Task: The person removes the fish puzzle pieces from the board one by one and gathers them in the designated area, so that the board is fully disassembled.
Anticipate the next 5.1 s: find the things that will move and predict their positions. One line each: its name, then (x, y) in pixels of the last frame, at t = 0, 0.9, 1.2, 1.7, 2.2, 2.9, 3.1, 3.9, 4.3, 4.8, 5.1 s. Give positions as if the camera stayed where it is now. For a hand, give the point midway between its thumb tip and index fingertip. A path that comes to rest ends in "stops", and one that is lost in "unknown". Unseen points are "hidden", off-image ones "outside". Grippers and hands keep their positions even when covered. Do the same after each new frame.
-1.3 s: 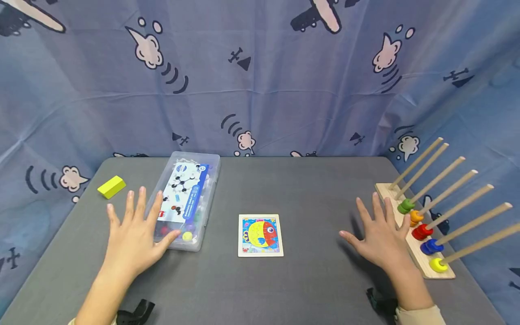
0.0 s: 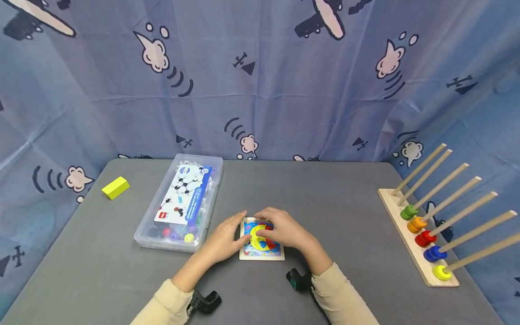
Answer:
blue corner puzzle piece with a yellow patch: (250, 227) (250, 227) (249, 227) (250, 226) (251, 224) (272, 215) (285, 212) (302, 212) stops
right hand: (265, 225) (260, 227) (260, 227) (260, 227) (260, 225) (282, 214) (295, 211) (312, 211) (312, 211) (308, 207) (294, 208)

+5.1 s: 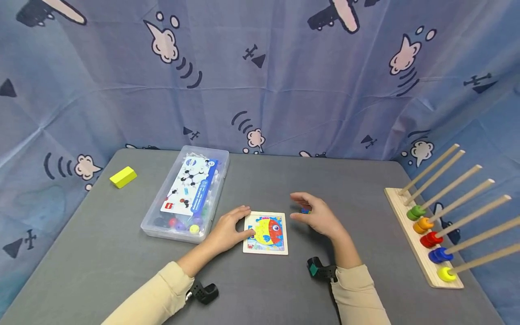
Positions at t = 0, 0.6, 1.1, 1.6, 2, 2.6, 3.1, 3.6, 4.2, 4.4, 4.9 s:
yellow, red and blue edge puzzle piece: (266, 221) (266, 221) (265, 221) (265, 221) (264, 220) (265, 220) (269, 219) (297, 208) (325, 209) stops
right hand: (300, 205) (273, 215) (268, 224) (268, 225) (270, 221) (272, 220) (276, 216) (306, 207) (335, 208) stops

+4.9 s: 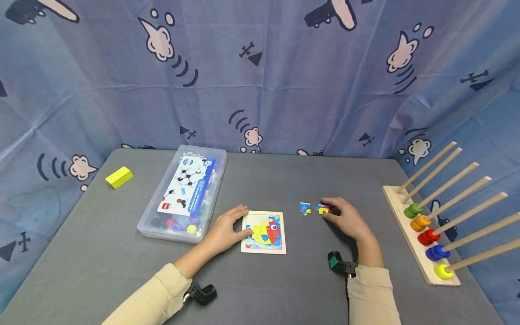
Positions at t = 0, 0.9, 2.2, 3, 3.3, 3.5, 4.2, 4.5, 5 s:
blue and red corner puzzle piece: (275, 221) (275, 221) (275, 221) (278, 219) (295, 212) (312, 208) (342, 211) stops
right hand: (330, 206) (286, 214) (279, 222) (285, 216) (301, 209) (319, 205) (350, 208) stops

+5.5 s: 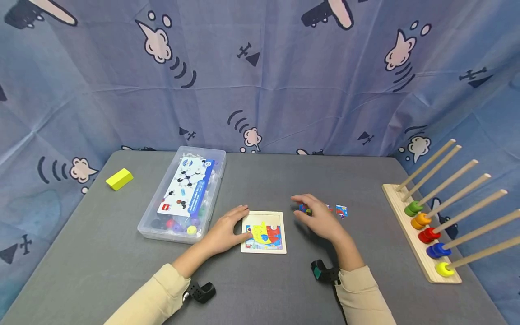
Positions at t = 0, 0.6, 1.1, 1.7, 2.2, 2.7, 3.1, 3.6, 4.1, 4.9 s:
blue and yellow fish-tail puzzle piece: (253, 231) (253, 231) (253, 231) (253, 231) (254, 231) (266, 226) (296, 219) (306, 222) stops
right hand: (302, 205) (263, 229) (260, 232) (261, 230) (261, 230) (273, 225) (302, 219) (313, 222) (314, 223) (306, 221)

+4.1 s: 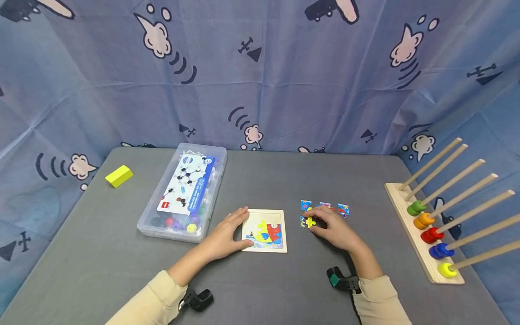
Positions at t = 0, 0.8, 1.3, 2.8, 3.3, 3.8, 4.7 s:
yellow puzzle piece with blue fin: (264, 230) (264, 230) (264, 230) (263, 229) (264, 228) (279, 224) (322, 223)
right hand: (315, 222) (307, 221) (286, 223) (273, 227) (274, 226) (289, 222) (331, 219)

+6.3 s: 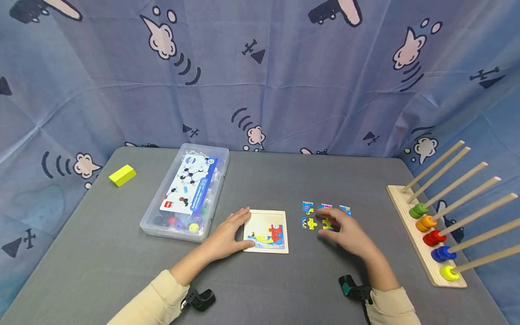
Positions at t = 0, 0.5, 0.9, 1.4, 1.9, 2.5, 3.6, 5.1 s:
red fish-mouth puzzle piece: (277, 231) (277, 231) (277, 231) (277, 232) (276, 232) (277, 230) (335, 223) (344, 227)
right hand: (325, 221) (301, 227) (285, 228) (282, 232) (285, 232) (285, 229) (340, 222) (336, 223)

